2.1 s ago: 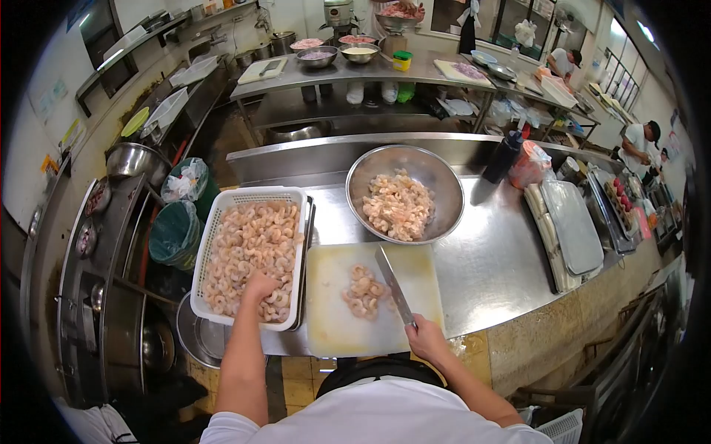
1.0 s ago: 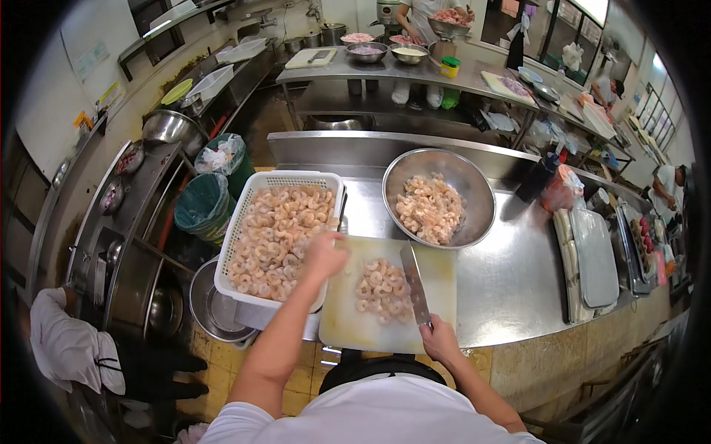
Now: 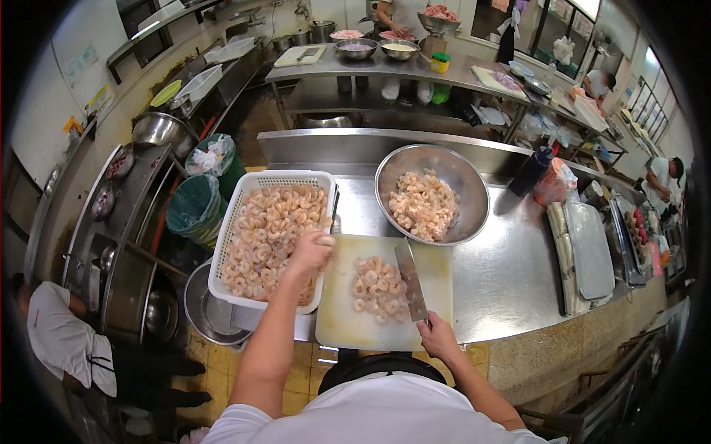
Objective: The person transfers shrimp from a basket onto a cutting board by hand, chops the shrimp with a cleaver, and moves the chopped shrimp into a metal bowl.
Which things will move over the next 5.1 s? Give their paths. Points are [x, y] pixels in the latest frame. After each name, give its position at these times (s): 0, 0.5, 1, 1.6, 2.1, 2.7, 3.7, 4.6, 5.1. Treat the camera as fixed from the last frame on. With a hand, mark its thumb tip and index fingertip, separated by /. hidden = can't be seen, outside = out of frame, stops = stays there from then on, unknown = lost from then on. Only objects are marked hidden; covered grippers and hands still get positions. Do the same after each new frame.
steel cleaver: [411, 284] [411, 284] [410, 284] [411, 283] [416, 289] [402, 273] [396, 271] [388, 274] [408, 273]
handful of peeled shrimp: hidden hidden [297, 244] [349, 254] hidden hidden hidden hidden hidden
left hand: [333, 252]/[335, 243] [342, 244]/[339, 236] [311, 252]/[302, 241] [355, 258]/[359, 255] [372, 265]/[363, 251] [369, 279]/[365, 267] [359, 281]/[354, 274] [430, 280]/[429, 280] [367, 237]/[364, 236]
right hand: [420, 323]/[425, 321] [420, 322]/[425, 319] [417, 323]/[423, 316] [418, 322]/[424, 321] [431, 327]/[435, 326] [418, 315]/[425, 314] [414, 309]/[419, 307] [415, 323]/[417, 315] [426, 305]/[431, 304]

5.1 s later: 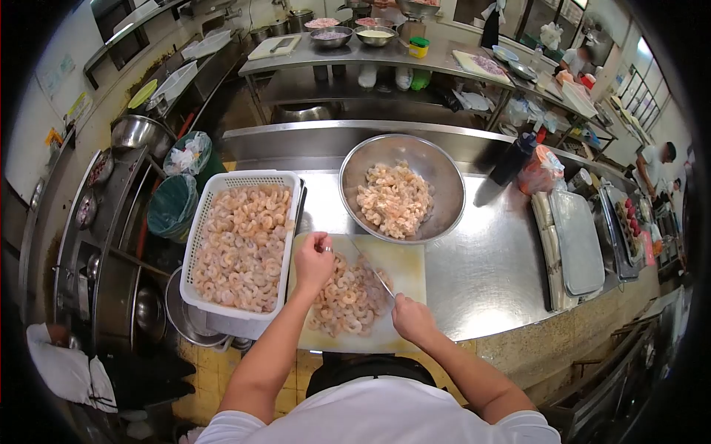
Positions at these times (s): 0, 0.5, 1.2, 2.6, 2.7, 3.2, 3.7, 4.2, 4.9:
steel cleaver: [377, 274] [374, 280] [369, 270] [354, 269] [346, 272] [344, 271] [342, 268] [354, 271] [369, 270]
left hand: [329, 239]/[326, 238] [368, 209]/[367, 216] [335, 285]/[331, 273] [326, 279]/[320, 271] [327, 280]/[321, 272] [326, 283]/[320, 276] [325, 283]/[319, 277] [316, 266]/[310, 255] [350, 350]/[347, 339]
right hand: [396, 308]/[402, 307] [390, 315]/[395, 315] [386, 307]/[393, 308] [374, 312]/[381, 312] [367, 312]/[374, 312] [366, 308]/[373, 307] [364, 310]/[372, 309] [373, 309]/[379, 308] [387, 308]/[395, 309]

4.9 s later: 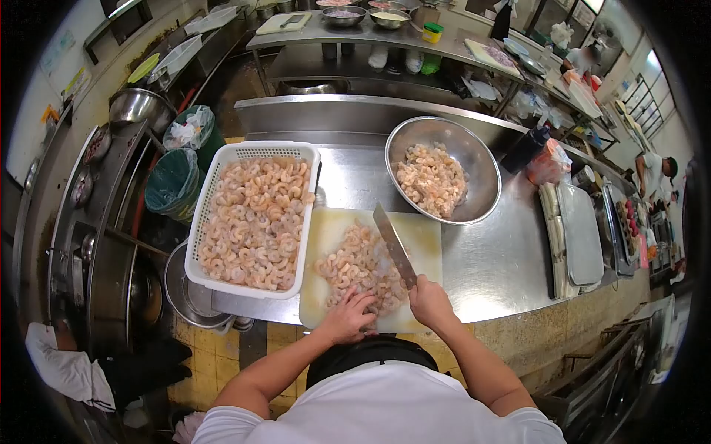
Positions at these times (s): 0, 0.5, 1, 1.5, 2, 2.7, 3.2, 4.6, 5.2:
steel cleaver: [396, 248] [392, 259] [387, 254] [405, 249] [402, 247] [388, 255] [388, 259] [416, 252] [401, 259]
left hand: [373, 332]/[370, 320] [375, 311]/[370, 301] [374, 310]/[369, 301] [375, 311]/[369, 302] [376, 311]/[370, 301] [374, 312]/[369, 300] stops
right hand: [414, 287]/[420, 288] [408, 301]/[413, 302] [405, 295]/[410, 294] [416, 288]/[423, 292] [416, 287]/[424, 292] [401, 297]/[407, 301] [399, 304]/[406, 308] [429, 300]/[436, 306] [414, 301]/[421, 305]

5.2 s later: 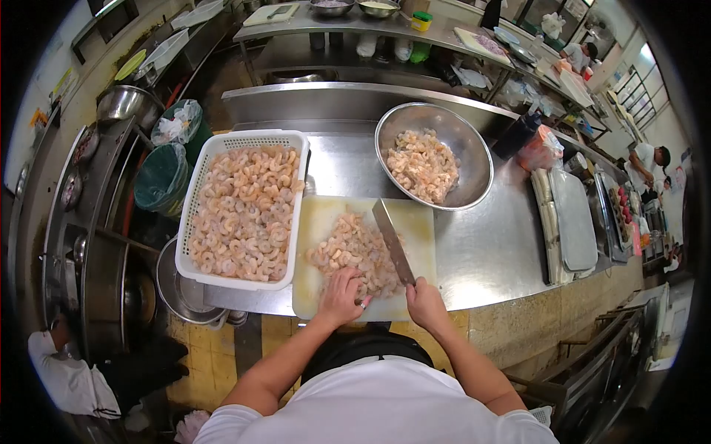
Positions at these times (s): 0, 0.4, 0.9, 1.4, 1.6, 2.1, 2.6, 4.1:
steel cleaver: [394, 245] [385, 246] [404, 244] [389, 241] [382, 240] [375, 233] [367, 226] [377, 225]
left hand: [367, 297]/[361, 283] [367, 297]/[361, 283] [368, 298]/[361, 283] [369, 299]/[363, 282] [369, 299]/[362, 282] [363, 289]/[352, 273] [346, 266]/[323, 244] [345, 267]/[323, 245]
right hand: [409, 288]/[415, 292] [403, 288]/[411, 293] [417, 292]/[424, 297] [406, 279]/[415, 283] [401, 279]/[408, 282] [401, 269]/[409, 271] [395, 268]/[403, 268] [402, 272]/[410, 275]

